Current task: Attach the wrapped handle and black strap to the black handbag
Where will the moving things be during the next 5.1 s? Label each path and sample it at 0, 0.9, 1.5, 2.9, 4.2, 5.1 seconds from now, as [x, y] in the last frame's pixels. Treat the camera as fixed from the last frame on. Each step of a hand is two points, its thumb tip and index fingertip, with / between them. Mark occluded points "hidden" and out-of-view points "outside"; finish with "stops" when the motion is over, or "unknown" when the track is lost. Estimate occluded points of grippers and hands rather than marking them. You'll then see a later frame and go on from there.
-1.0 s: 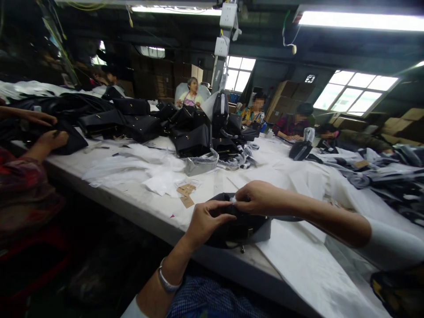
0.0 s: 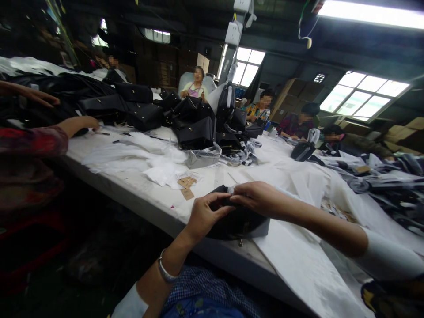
black handbag: [235, 219] [231, 218] [236, 217] [248, 220] [256, 232] [276, 238]
plastic-wrapped handle: hidden hidden hidden [235, 174] [293, 180] [297, 186]
left hand: [234, 209]/[231, 197] [224, 192]/[221, 185] [220, 197]/[218, 188] [232, 176]/[234, 181] [262, 194]/[252, 198] [280, 170]/[264, 184]
right hand: [232, 199]/[239, 204] [239, 205]/[232, 195] [257, 198]/[245, 186] [248, 175]/[243, 163] [290, 173]/[279, 175] [256, 195]/[246, 183]

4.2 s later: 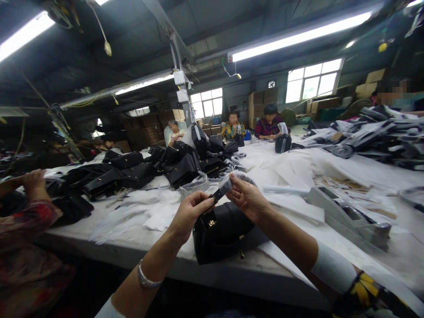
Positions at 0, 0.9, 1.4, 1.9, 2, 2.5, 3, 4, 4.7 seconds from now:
black handbag: [224, 231] [241, 230] [244, 230] [246, 231] [247, 231] [249, 231] [246, 230] [246, 231] [235, 236]
plastic-wrapped handle: [235, 178] [239, 181] [241, 179] [244, 178] [245, 178] [246, 177] [242, 178] [240, 178] [235, 182]
left hand: [215, 198]/[213, 204] [218, 176]/[220, 190] [227, 176]/[227, 191] [229, 177]/[232, 189] [230, 180]/[232, 191] [233, 188]/[230, 197] [221, 190]/[223, 196] [220, 199]/[221, 199] [211, 195]/[211, 201]
right hand: [231, 174]/[229, 178] [208, 201]/[203, 195] [212, 201]/[204, 199] [214, 200]/[211, 199] [214, 200]/[212, 201] [219, 199]/[218, 201] [205, 212]/[205, 205] [207, 212]/[204, 211] [215, 208]/[219, 211]

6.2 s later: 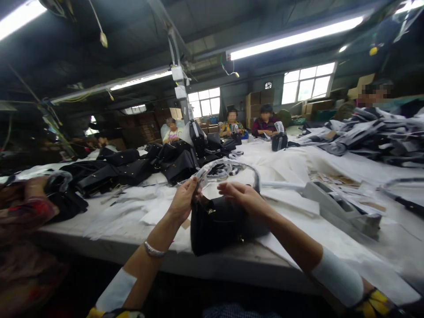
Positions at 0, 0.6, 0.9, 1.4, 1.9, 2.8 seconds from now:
plastic-wrapped handle: [229, 164] [229, 171] [229, 172] stops
left hand: [198, 178]/[201, 185] [194, 220]/[196, 214] [198, 222]/[198, 220] [199, 221]/[201, 218] [200, 219]/[202, 217] [199, 220]/[198, 219]
right hand: [229, 184]/[221, 185] [208, 219]/[202, 214] [203, 222]/[204, 222] [203, 220]/[205, 217] [203, 220]/[208, 221] [205, 220]/[209, 222]

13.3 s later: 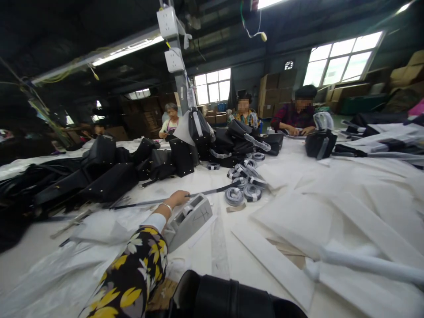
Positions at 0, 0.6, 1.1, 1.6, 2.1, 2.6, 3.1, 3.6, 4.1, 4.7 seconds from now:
long black strap: [179, 197] [178, 151] hidden hidden hidden hidden hidden hidden hidden hidden
left hand: [191, 197]/[190, 194] [165, 160]/[167, 167] unknown

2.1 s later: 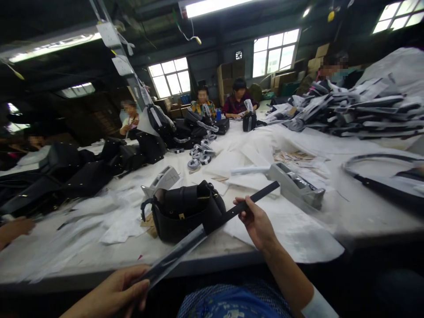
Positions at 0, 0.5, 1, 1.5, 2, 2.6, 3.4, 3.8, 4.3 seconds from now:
long black strap: [189, 242] [201, 235] [195, 239] [182, 228] [178, 225] [174, 183] [191, 207] [203, 230] [198, 231]
left hand: [151, 282]/[156, 287] [191, 247]/[190, 261] [173, 258]/[182, 250] [152, 246]/[172, 232] [147, 240]/[166, 227] [143, 185]/[162, 180] [182, 213]/[191, 198] [206, 231]/[209, 234] [203, 224]/[208, 221]
right hand: [246, 197]/[239, 199] [219, 210]/[209, 216] [233, 207]/[228, 209] [232, 213]/[227, 210] [232, 210]/[227, 208] [229, 194]/[226, 192] [233, 197]/[229, 198] [233, 200]/[229, 200] unknown

